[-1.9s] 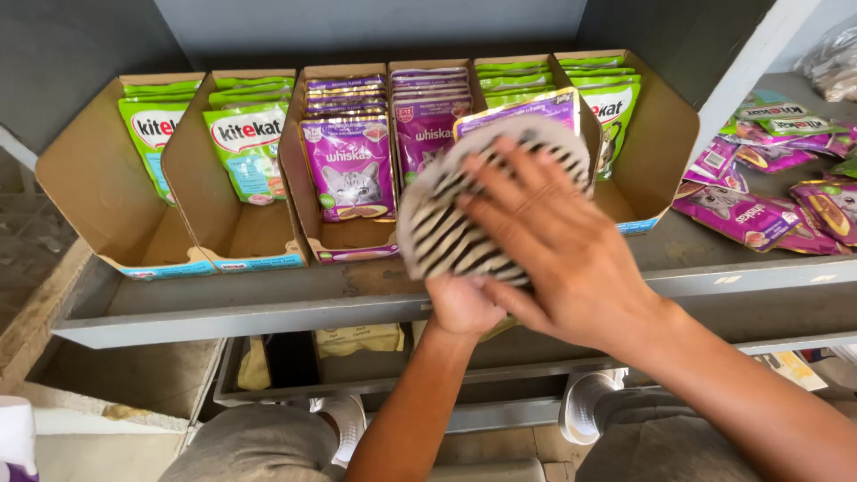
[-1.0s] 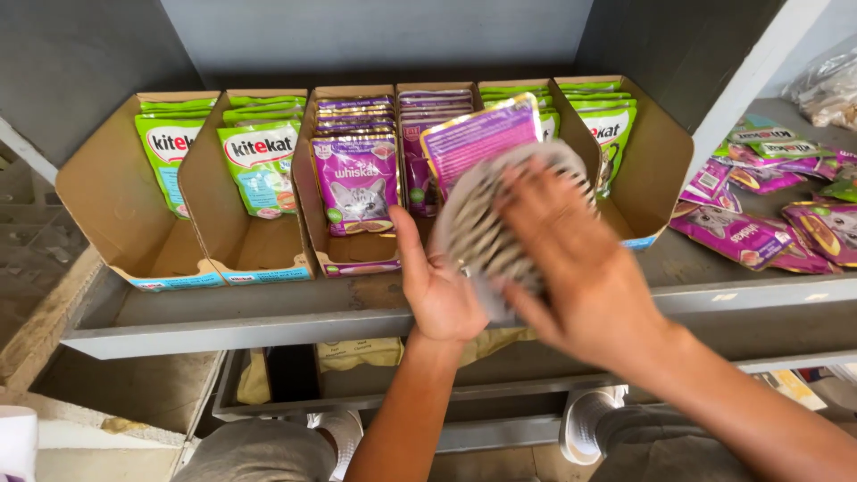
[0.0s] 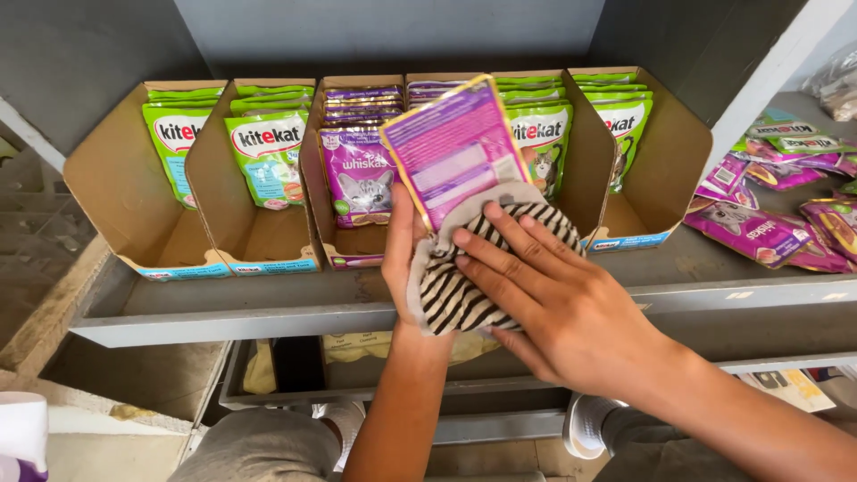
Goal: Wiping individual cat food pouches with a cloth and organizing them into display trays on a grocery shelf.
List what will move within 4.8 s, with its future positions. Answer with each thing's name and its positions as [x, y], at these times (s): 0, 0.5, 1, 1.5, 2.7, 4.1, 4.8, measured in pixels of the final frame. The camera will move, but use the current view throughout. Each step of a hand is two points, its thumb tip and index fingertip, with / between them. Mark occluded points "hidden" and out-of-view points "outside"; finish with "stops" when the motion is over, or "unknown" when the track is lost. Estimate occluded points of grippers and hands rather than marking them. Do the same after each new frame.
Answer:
black and white striped cloth: [482, 265] [505, 247] [493, 252] [533, 209] [591, 225] [412, 291] [417, 286]
purple Whiskas pouch: [458, 163] [445, 160] [452, 160] [478, 195] [519, 191] [356, 205] [364, 208]
left hand: [396, 196]/[449, 163] [417, 200]/[457, 162] [418, 203]/[462, 174] [393, 224]/[486, 164] [496, 199]/[476, 117] [322, 164]/[338, 162] [343, 172]/[356, 170]
right hand: [492, 326]/[465, 258] [502, 310]/[493, 231] [516, 304]/[486, 235] [515, 245]/[533, 152] [543, 248]/[545, 218] [432, 311]/[400, 245] [437, 308]/[410, 242]

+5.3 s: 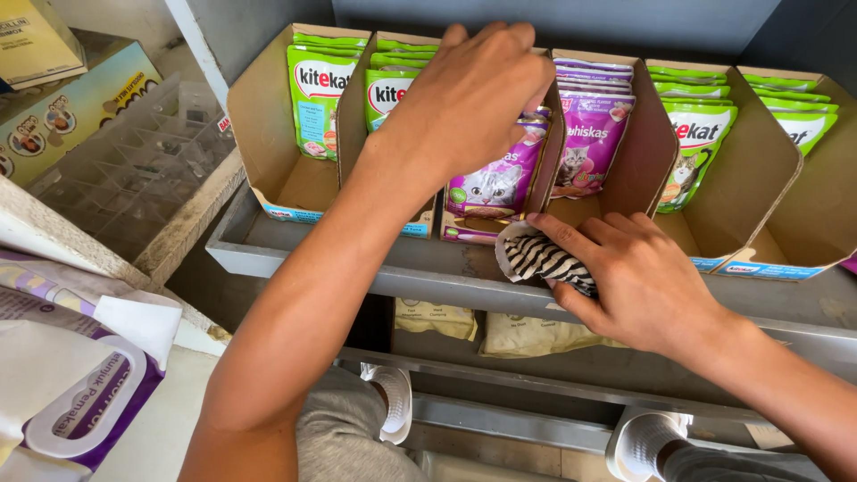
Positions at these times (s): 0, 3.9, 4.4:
black and white striped cloth: [542, 258] [720, 250] [729, 323]
purple Whiskas pouch: [495, 171] [580, 172] [580, 172]
right hand: [558, 282]/[543, 210] [662, 356]/[707, 251] [733, 344]/[714, 286]

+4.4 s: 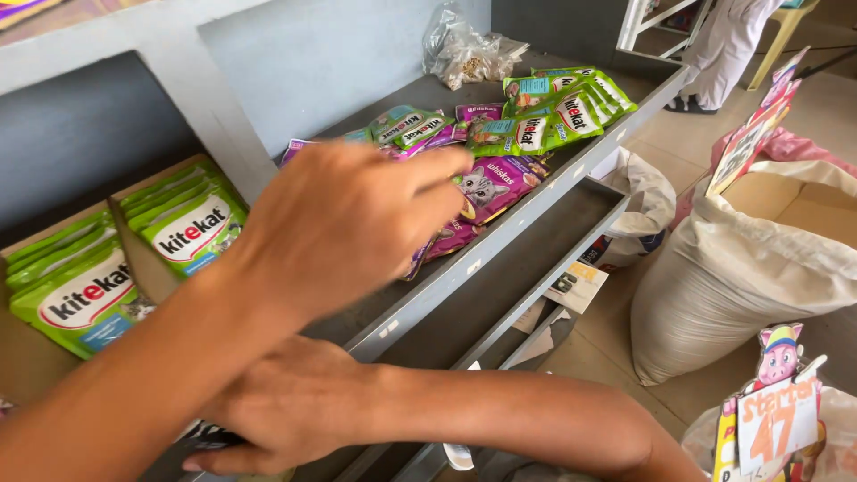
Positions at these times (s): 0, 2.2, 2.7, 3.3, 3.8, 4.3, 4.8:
black and white striped cloth: [208, 431] hidden hidden hidden [245, 366] [158, 239] outside
green Kitekat Junior pouch: [513, 135] [513, 135] [513, 135] [468, 151] outside outside outside
green Kitekat pouch: [565, 119] [555, 102] [529, 132] [546, 131] [546, 131] hidden hidden
left hand: [436, 198]/[411, 213] [540, 110]/[567, 68] [511, 108]/[506, 129] [451, 138]/[472, 129] [142, 176]/[107, 86] outside outside

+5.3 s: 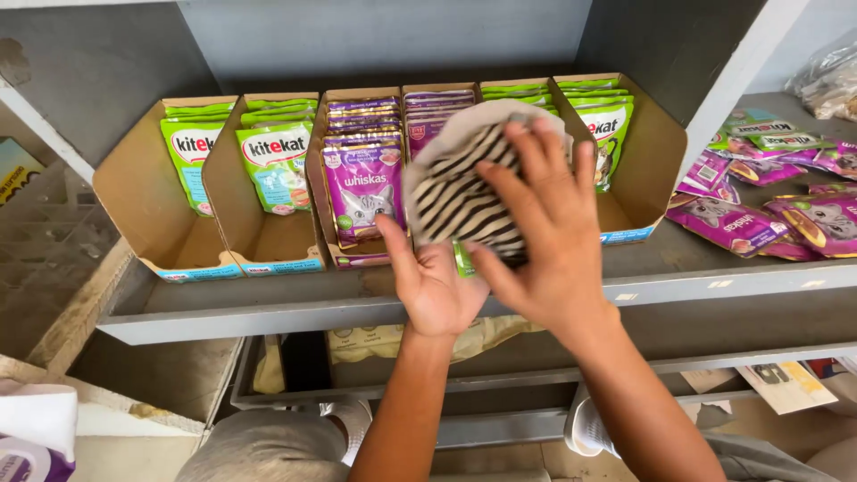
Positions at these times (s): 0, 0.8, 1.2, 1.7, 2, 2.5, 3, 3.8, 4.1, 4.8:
black and white striped cloth: [475, 187] [494, 178] [503, 183] [458, 203] [460, 207] [494, 184] [465, 213] [506, 189] [518, 180] [506, 189]
green Kitekat Junior pouch: [465, 257] [452, 182] [462, 189] [502, 130] [502, 135] [463, 207] [515, 137] [461, 175] [472, 189] [457, 181]
left hand: [381, 223]/[450, 168] [374, 205]/[473, 153] [379, 214]/[480, 151] [377, 209]/[474, 168] [383, 210]/[465, 167] [376, 210]/[476, 155] [395, 205]/[495, 167] [381, 205]/[464, 146] [394, 208]/[492, 153] [391, 222]/[473, 166]
right hand: [467, 244]/[481, 166] [479, 227]/[490, 157] [480, 218]/[508, 147] [434, 266]/[435, 203] [435, 266]/[439, 199] [474, 230]/[496, 163] [446, 272]/[449, 197] [481, 229]/[503, 165] [499, 214]/[513, 149] [485, 224]/[509, 176]

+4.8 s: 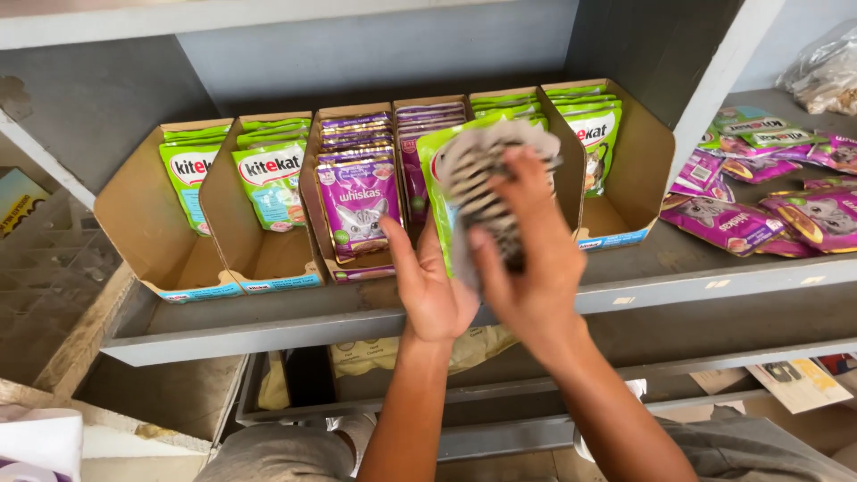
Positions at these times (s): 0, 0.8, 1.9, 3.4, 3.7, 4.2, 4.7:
black and white striped cloth: [493, 194] [470, 204] [452, 217] [475, 216] [472, 224] [441, 239] [463, 229]
green Kitekat Junior pouch: [439, 187] [496, 133] [476, 142] [455, 157] [450, 167] [471, 160] [448, 161]
left hand: [383, 230]/[462, 173] [385, 229]/[469, 195] [384, 235]/[408, 186] [370, 225]/[452, 158] [365, 219]/[450, 157] [374, 221]/[430, 195] [350, 230]/[444, 166]
right hand: [474, 230]/[495, 181] [453, 247]/[469, 182] [447, 274]/[444, 196] [470, 248]/[479, 184] [471, 250]/[480, 182] [439, 300]/[429, 227] [468, 272]/[471, 200]

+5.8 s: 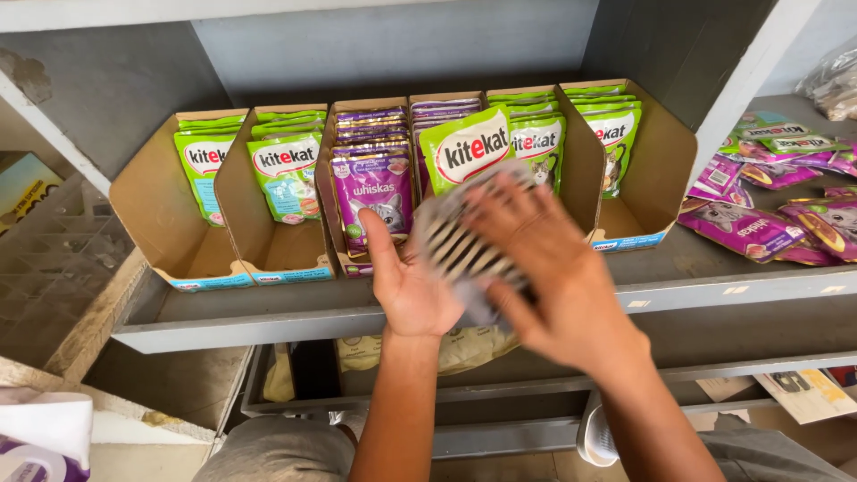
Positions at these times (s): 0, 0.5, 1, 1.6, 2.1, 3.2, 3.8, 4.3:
black and white striped cloth: [475, 238] [482, 256] [498, 231] [494, 231] [478, 250] [483, 224] [506, 213] [600, 202]
green Kitekat Junior pouch: [471, 163] [455, 172] [454, 172] [429, 169] [427, 167] [492, 149] [510, 170] [522, 183]
left hand: [363, 220]/[455, 190] [409, 201]/[458, 170] [397, 196]/[466, 159] [398, 189]/[445, 145] [388, 195]/[435, 159] [390, 221]/[482, 192] [409, 225]/[502, 191] [465, 212]/[435, 145]
right hand: [482, 284]/[467, 214] [471, 322]/[447, 256] [491, 275]/[494, 205] [488, 287]/[481, 218] [484, 311]/[462, 240] [484, 269]/[486, 193] [505, 254]/[516, 174] [566, 216]/[579, 210]

